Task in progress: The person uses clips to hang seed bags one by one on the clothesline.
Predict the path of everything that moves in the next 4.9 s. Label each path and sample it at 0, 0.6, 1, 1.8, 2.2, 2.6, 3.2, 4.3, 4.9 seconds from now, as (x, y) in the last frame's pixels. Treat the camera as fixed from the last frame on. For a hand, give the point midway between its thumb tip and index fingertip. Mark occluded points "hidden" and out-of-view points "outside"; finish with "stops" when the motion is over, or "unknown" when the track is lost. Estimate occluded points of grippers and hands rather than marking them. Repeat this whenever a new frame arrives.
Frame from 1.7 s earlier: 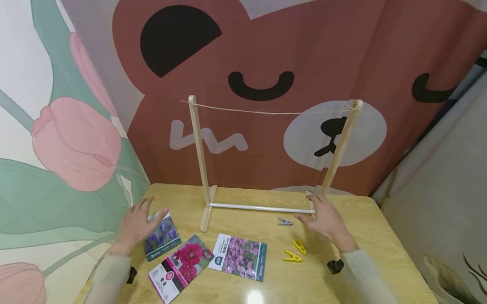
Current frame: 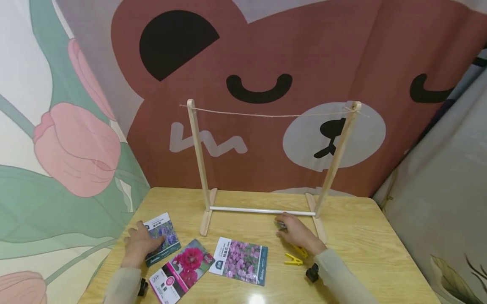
lavender seed packet: (161, 239) (160, 239) (158, 238) (158, 236) (159, 232) (164, 227) (175, 215) (194, 201) (200, 195)
gray clothespin: (280, 225) (281, 226) (283, 225) (280, 224) (277, 220) (274, 217) (272, 208) (268, 190) (266, 183)
left hand: (152, 232) (152, 234) (146, 229) (142, 228) (144, 225) (148, 219) (162, 209) (181, 193) (188, 186)
right hand: (277, 227) (278, 229) (278, 227) (278, 223) (275, 219) (273, 214) (272, 208) (268, 190) (266, 182)

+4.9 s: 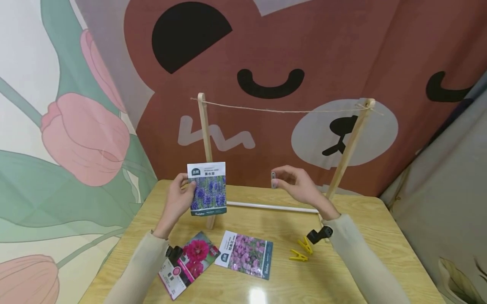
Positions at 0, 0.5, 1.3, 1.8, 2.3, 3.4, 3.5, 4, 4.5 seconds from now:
lavender seed packet: (208, 189) (214, 184) (223, 176) (226, 169) (228, 164) (231, 157) (231, 156) (232, 149) (230, 143)
gray clothespin: (274, 179) (273, 172) (274, 162) (275, 151) (271, 145) (264, 125) (262, 123) (257, 116) (253, 105)
left hand: (196, 180) (202, 175) (212, 167) (215, 158) (216, 154) (220, 146) (220, 146) (219, 139) (218, 132)
right hand: (274, 178) (275, 170) (275, 159) (276, 147) (272, 140) (263, 118) (262, 116) (256, 106) (254, 93)

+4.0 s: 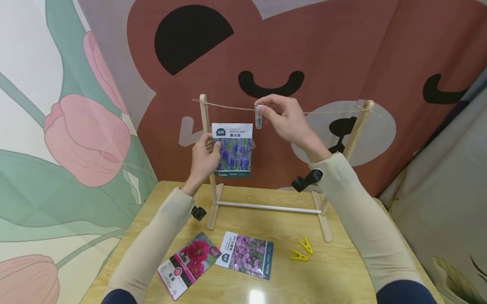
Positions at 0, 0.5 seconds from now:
gray clothespin: (259, 117) (255, 106)
right hand: (258, 107) (255, 95)

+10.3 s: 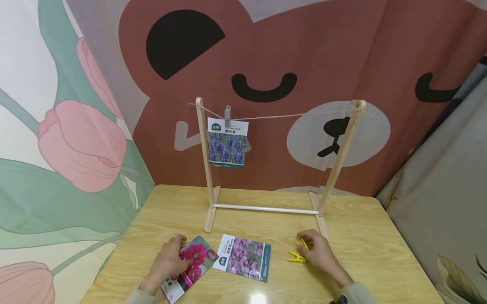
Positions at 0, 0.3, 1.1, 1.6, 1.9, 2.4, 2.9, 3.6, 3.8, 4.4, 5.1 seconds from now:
red-flower seed packet: (189, 269) (189, 270) (187, 271) (187, 270) (188, 270) (195, 260) (205, 243) (214, 232) (217, 228) (225, 221) (237, 214)
yellow clothespin: (304, 245) (303, 245) (304, 243) (303, 240) (302, 238) (303, 237) (301, 232) (300, 224) (300, 220) (300, 214) (302, 209)
left hand: (191, 252) (192, 252) (190, 249) (187, 251) (187, 248) (191, 241) (196, 230) (202, 222) (205, 220) (213, 212) (222, 207)
right hand: (300, 242) (299, 243) (300, 243) (301, 240) (302, 237) (302, 233) (301, 227) (300, 217) (301, 214) (301, 209) (303, 205)

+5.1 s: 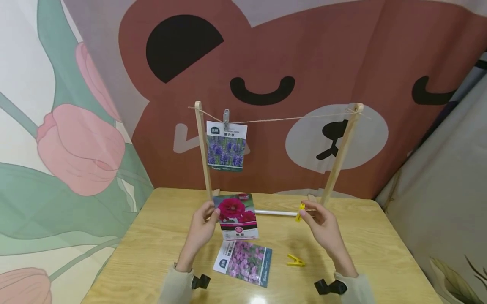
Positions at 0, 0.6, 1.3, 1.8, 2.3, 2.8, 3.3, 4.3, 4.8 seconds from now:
red-flower seed packet: (236, 217) (249, 211) (251, 207) (252, 207) (254, 206) (258, 202) (258, 199) (258, 192) (260, 186)
yellow clothespin: (301, 212) (303, 210) (302, 210) (303, 210) (303, 209) (302, 207) (302, 203) (300, 187) (296, 177)
left hand: (221, 210) (234, 205) (235, 203) (234, 203) (237, 201) (242, 196) (243, 193) (244, 185) (246, 177)
right hand: (302, 207) (306, 208) (307, 208) (308, 207) (308, 207) (307, 205) (308, 201) (304, 185) (301, 175)

